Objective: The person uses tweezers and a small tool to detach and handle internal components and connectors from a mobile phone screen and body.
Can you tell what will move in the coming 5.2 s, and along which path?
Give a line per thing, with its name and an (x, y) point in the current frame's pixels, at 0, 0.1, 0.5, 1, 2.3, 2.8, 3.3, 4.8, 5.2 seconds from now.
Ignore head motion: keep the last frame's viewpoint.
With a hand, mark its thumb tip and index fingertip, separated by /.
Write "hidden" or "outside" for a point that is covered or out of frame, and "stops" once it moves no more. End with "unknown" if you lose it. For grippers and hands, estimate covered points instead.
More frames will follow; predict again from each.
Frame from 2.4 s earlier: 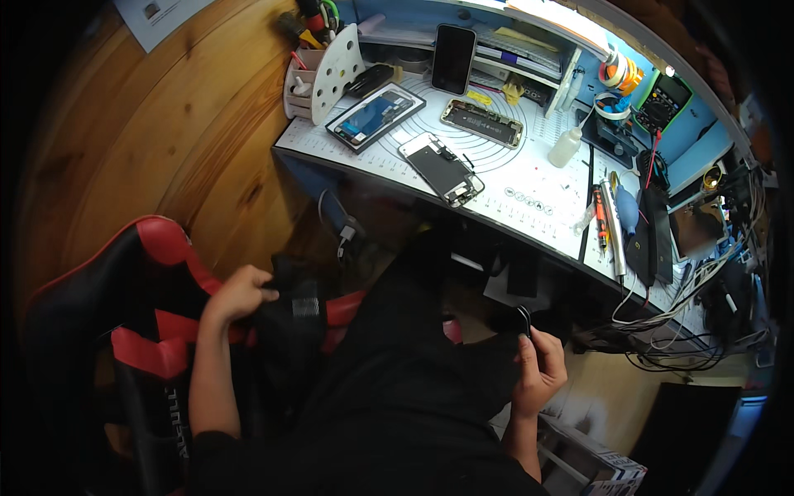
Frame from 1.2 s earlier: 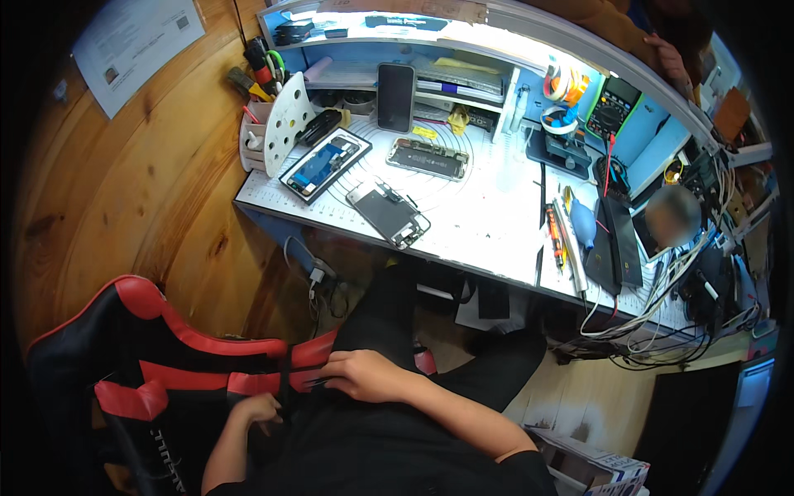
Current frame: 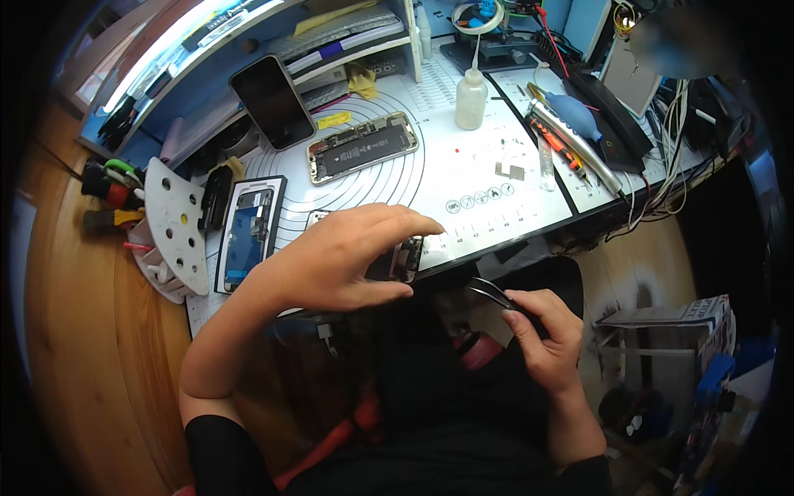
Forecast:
curved metal tweezers: (502, 299) (484, 294) (456, 281) hidden (445, 294) (437, 296) (437, 288) stops
detached phone screen assembly: (372, 252) (372, 252) (362, 241) (364, 238) (373, 233) (375, 234) (379, 236) stops
left hand: (405, 284)/(439, 224) (403, 289)/(443, 226) (396, 286)/(435, 226) (386, 285)/(428, 231) (396, 274)/(420, 226) (393, 271)/(420, 228) (388, 269)/(415, 227) (387, 273)/(422, 225) (393, 273)/(427, 213)
right hand: (507, 310)/(509, 291) (488, 303)/(490, 285) (462, 292)/(463, 277) unknown

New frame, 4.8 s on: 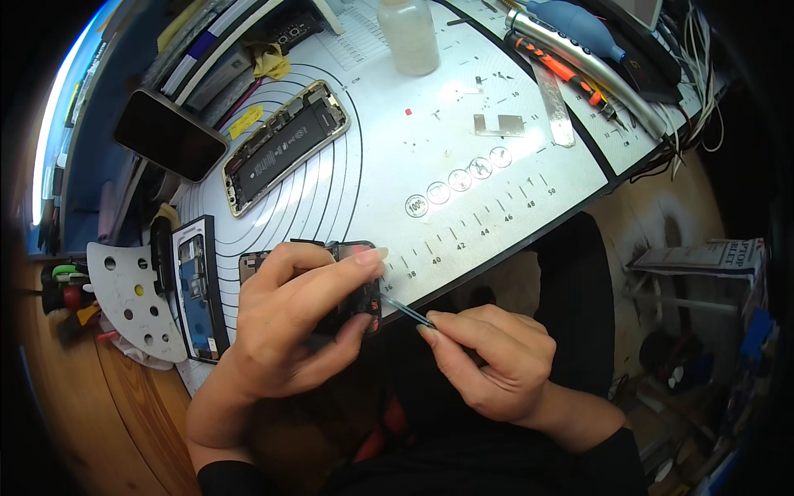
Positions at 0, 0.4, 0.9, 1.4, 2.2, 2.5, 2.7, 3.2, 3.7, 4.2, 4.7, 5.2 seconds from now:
curved metal tweezers: (418, 317) (421, 314) (423, 314) (433, 308) (446, 320) (489, 321) (637, 314) (685, 154) (671, 126) (686, 136) (673, 123) (416, 390)
detached phone screen assembly: (313, 288) (314, 290) (314, 289) (313, 290) (330, 271) (356, 270) (463, 224) (649, 38) (606, 20) (620, 30) stops
black earpiece flex cable: (360, 299) (358, 297) (355, 297) (344, 296) (205, 222) (205, 207) (206, 199) (229, 202) (256, 217) (278, 246) (294, 271) (332, 326)
left hand: (354, 311)/(374, 251) (360, 310)/(374, 235) (361, 314)/(371, 232) (353, 319)/(331, 225) (180, 240)/(144, 139) unknown
right hand: (431, 328)/(431, 313) (433, 329)/(437, 313) (434, 328)/(439, 310) (445, 322)/(451, 303) (384, 312)/(388, 337) (420, 309)/(417, 320) (578, 290)/(565, 298) (703, 93)/(690, 96) (654, 48)/(649, 64) (668, 55)/(666, 77) (623, 108)/(613, 117) (403, 315)/(340, 302)

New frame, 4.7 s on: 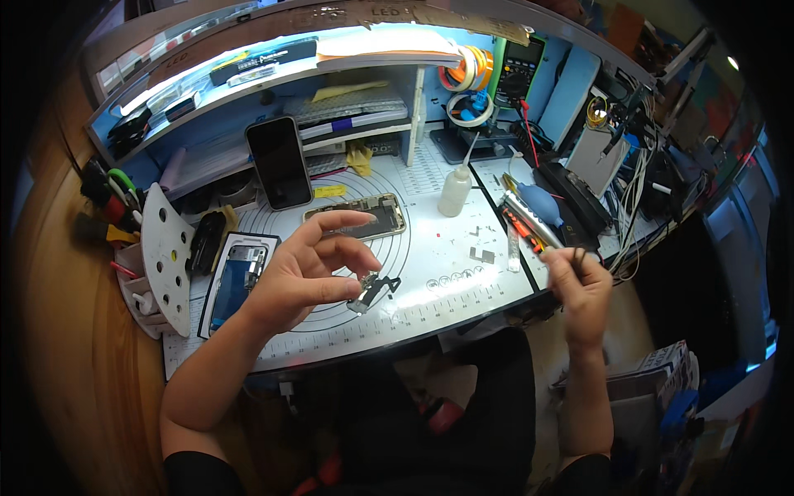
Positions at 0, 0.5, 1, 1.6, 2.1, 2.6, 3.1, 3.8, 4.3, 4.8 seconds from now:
curved metal tweezers: (578, 259) (430, 369) (417, 354) (394, 349) (392, 353) (395, 349) (416, 333) (430, 317) (446, 276) (504, 302)
black earpiece flex cable: (372, 291) (386, 328) (385, 316) (369, 300) (365, 303) (373, 306) (383, 309) (390, 311) stops
small metal sensor bracket: hidden hidden hidden (377, 295) (373, 299) (376, 300) (391, 301) (397, 287) (422, 294) (419, 290)
left hand: (356, 294)/(366, 218) (378, 322)/(396, 256) (376, 309)/(392, 264) (374, 310)/(384, 265) (368, 309)/(381, 267) (369, 313)/(385, 265) (372, 309)/(383, 262) (380, 310)/(385, 265) (378, 307)/(380, 266) (378, 309)/(379, 269)
right hand: (551, 252)/(545, 257) (426, 331)/(408, 308) (414, 322)/(403, 296) (398, 318)/(394, 292) (389, 321)/(389, 299) (392, 319)/(392, 299) (400, 305)/(400, 294) (407, 304)/(408, 293) (433, 294)/(442, 298) (465, 303)/(466, 299)

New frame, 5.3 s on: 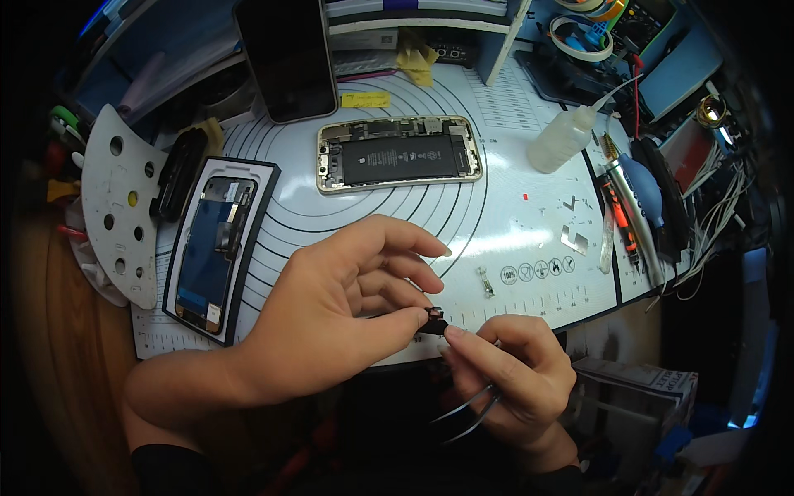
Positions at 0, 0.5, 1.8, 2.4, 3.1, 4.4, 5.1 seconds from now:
curved metal tweezers: (475, 407) (472, 407) (494, 359) (508, 356) (505, 333) (488, 398) (477, 381)
black earpiece flex cable: (434, 324) (433, 327) (430, 329) (435, 325) (439, 326) (460, 326) (444, 322)
left hand: (419, 320)/(429, 251) (418, 326)/(431, 253) (406, 328)/(409, 259) (414, 328)/(426, 261) (413, 333)/(436, 265) (402, 326)/(432, 346) (417, 326)/(422, 216)
right hand: (450, 351)/(450, 327) (453, 355)/(449, 326) (491, 320)/(501, 292) (495, 314)/(503, 290) (493, 332)/(506, 286) (454, 348)/(464, 339) (443, 342)/(466, 308)

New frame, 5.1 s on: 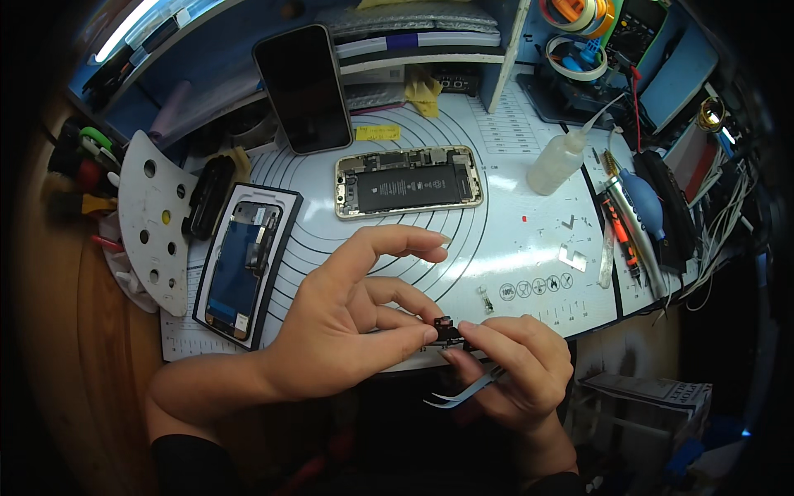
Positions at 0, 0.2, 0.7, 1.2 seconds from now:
curved metal tweezers: (475, 387) (523, 387) (511, 346) (493, 352)
black earpiece flex cable: (445, 334) (436, 329) (389, 275) (417, 296)
left hand: (421, 336)/(427, 240) (414, 320)/(418, 233) (357, 267)/(379, 209) (401, 306)/(432, 265)
right hand: (447, 352)/(464, 320) (483, 345)/(506, 314) (500, 333)/(512, 312) (483, 328)/(493, 310)

